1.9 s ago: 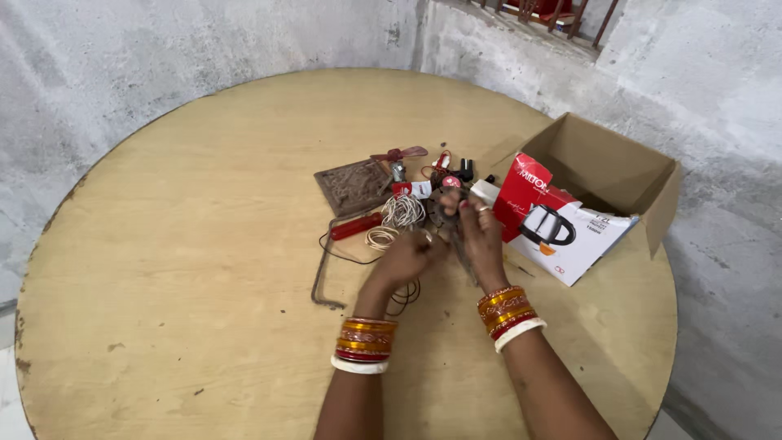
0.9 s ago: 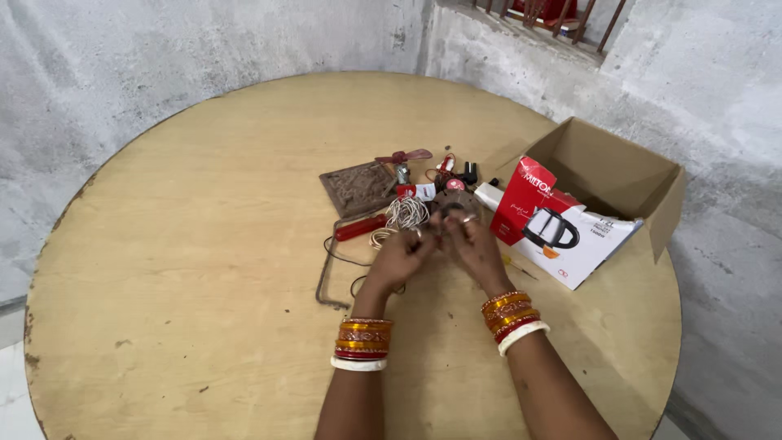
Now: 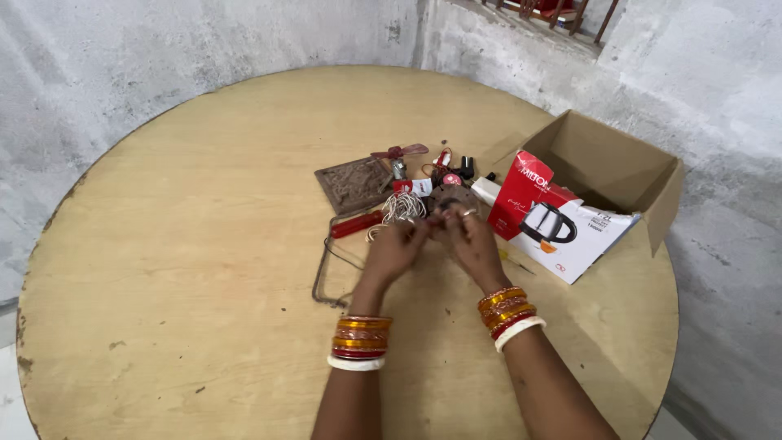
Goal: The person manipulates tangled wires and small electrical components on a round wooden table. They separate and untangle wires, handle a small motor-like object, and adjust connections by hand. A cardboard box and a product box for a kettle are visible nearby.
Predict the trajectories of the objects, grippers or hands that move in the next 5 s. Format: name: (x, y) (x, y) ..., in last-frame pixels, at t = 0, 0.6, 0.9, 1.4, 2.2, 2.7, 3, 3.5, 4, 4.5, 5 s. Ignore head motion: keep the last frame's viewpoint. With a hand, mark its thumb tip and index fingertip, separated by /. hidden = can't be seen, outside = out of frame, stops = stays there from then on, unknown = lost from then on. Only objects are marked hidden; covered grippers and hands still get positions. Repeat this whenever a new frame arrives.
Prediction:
thin black wire: (359, 263) (357, 276) (362, 269) (437, 210) (446, 202) (424, 235) (441, 207) (422, 237) (439, 202) (434, 209) (426, 223)
left hand: (427, 228)/(422, 242) (428, 228)/(429, 242) (438, 234)/(432, 247) (408, 212)/(410, 227) (413, 218)/(414, 236) (405, 214)/(404, 223) (412, 221)/(414, 228) (401, 210)/(404, 219) (419, 220)/(418, 223) (406, 215)/(404, 219) (383, 213)/(378, 224)
right hand: (449, 216)/(440, 213) (471, 195)/(459, 190) (453, 212)/(443, 212) (449, 203)/(437, 200) (463, 197)/(446, 195) (431, 230)/(427, 239) (458, 200)/(445, 197) (424, 232)/(416, 235) (451, 201)/(442, 190) (440, 209)/(427, 201) (438, 209)/(420, 219)

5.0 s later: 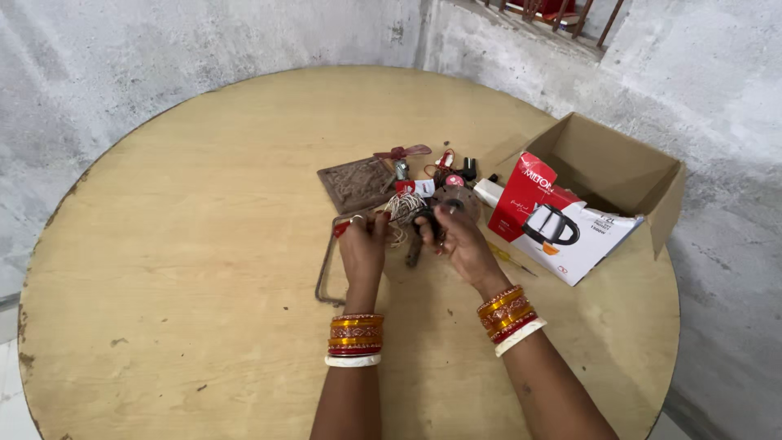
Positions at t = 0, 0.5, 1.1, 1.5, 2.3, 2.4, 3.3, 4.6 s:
thin black wire: (430, 224) (423, 223) (427, 215) (426, 224) (420, 214) (419, 214) (419, 223) (418, 235)
left hand: (387, 214)/(382, 224) (401, 214)/(410, 197) (414, 234)/(410, 234) (418, 241)/(421, 233) (412, 220)/(416, 218) (412, 219)/(416, 218) (411, 224)/(412, 220) (410, 222)/(415, 231)
right hand: (442, 210)/(424, 220) (436, 212)/(428, 222) (438, 212)/(431, 221) (442, 217)/(435, 223) (432, 212)/(421, 217) (431, 213)/(421, 217) (426, 223)/(420, 202) (428, 223)/(414, 216)

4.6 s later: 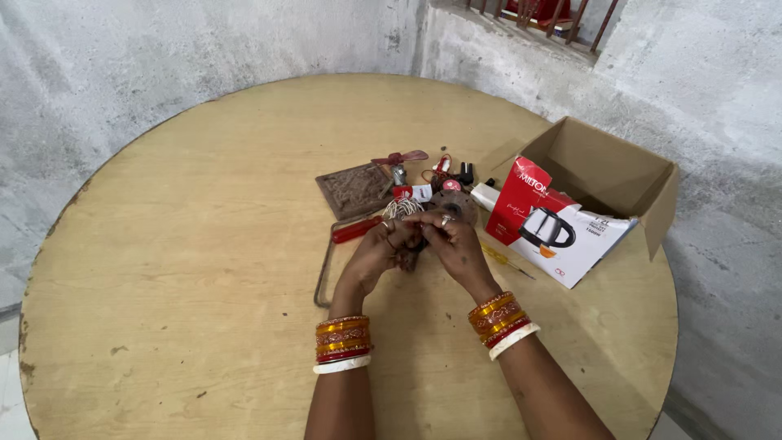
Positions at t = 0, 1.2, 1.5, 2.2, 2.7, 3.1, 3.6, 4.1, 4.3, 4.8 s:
left hand: (408, 226)/(413, 236) (415, 220)/(418, 214) (420, 226)/(422, 220) (420, 231)/(421, 226) (420, 232)/(418, 223) (414, 233)/(410, 226) (414, 238)/(414, 239) (410, 243)/(411, 239) (410, 238)/(411, 238) (406, 229)/(408, 231)
right hand: (425, 227)/(411, 220) (435, 230)/(424, 225) (431, 235)/(424, 230) (433, 244)/(428, 227) (457, 214)/(453, 212) (436, 227)/(429, 218) (425, 235)/(422, 230) (425, 236)/(422, 229) (422, 238)/(419, 232) (419, 240)/(421, 230)

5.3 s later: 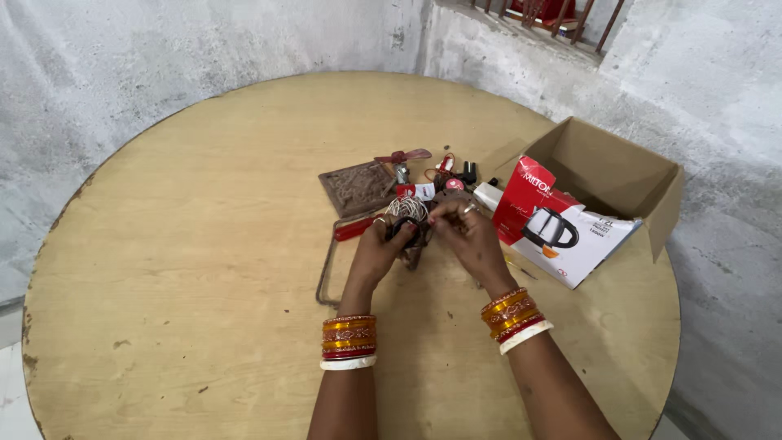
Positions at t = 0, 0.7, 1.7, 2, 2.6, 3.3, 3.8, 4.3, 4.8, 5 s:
thin black wire: (411, 233) (427, 239) (427, 241) (436, 235) (429, 234) (405, 224) (416, 224) (418, 222) (422, 232) (428, 234)
left hand: (411, 226)/(408, 231) (425, 232)/(433, 220) (438, 236)/(441, 231) (437, 230)/(438, 218) (428, 221)/(427, 217) (405, 216)/(400, 209) (418, 223)/(415, 211) (414, 219)/(411, 210) (432, 228)/(427, 220) (429, 223)/(426, 217)
right hand: (436, 220)/(436, 218) (460, 201)/(458, 199) (473, 202)/(471, 200) (466, 212)/(465, 208) (447, 218)/(446, 212) (422, 229)/(421, 222) (430, 229)/(434, 223) (440, 218)/(438, 222) (436, 217)/(434, 218) (435, 219)/(431, 220)

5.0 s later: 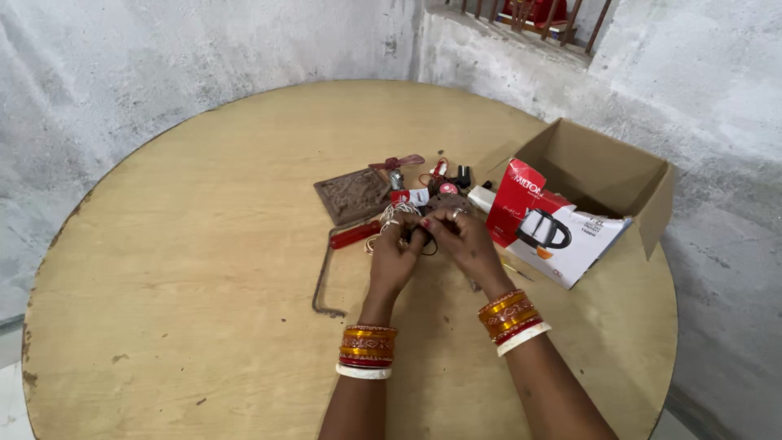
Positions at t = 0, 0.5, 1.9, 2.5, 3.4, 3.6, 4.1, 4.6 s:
thin black wire: (422, 238) (420, 242) (428, 241) (426, 234) (436, 250) (432, 249) (431, 246) (436, 244)
left hand: (423, 228)/(420, 222) (417, 236)/(416, 224) (422, 226)/(422, 223) (414, 220)/(416, 219) (433, 236)/(445, 235) (431, 226)/(438, 238) (430, 231)/(432, 219) (434, 237)/(441, 216)
right hand: (429, 223)/(425, 225) (420, 247)/(417, 225) (443, 231)/(435, 229) (445, 223)/(435, 214) (465, 201)/(458, 199) (462, 203)/(456, 201) (470, 201)/(463, 198) (475, 201)/(469, 198)

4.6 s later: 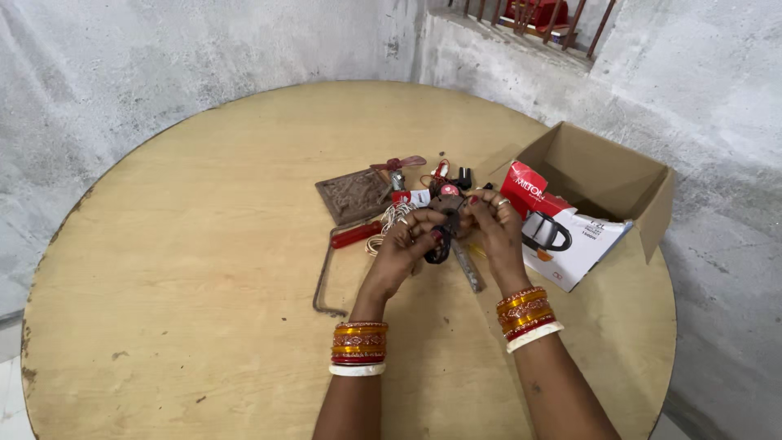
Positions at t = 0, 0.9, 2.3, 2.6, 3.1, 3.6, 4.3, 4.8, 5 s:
thin black wire: (437, 244) (427, 231) (417, 225) (413, 229) (429, 241) (424, 242) (416, 233) (426, 228) (423, 226)
left hand: (435, 238)/(443, 217) (423, 224)/(429, 210) (412, 222)/(410, 211) (404, 224)/(405, 213) (418, 228)/(428, 228) (415, 227)/(417, 218) (408, 219)/(413, 212) (415, 226)/(422, 214) (415, 226)/(421, 217)
right hand: (476, 203)/(470, 200) (441, 228)/(436, 220) (428, 225)/(426, 228) (435, 219)/(430, 229) (438, 221)/(435, 216) stops

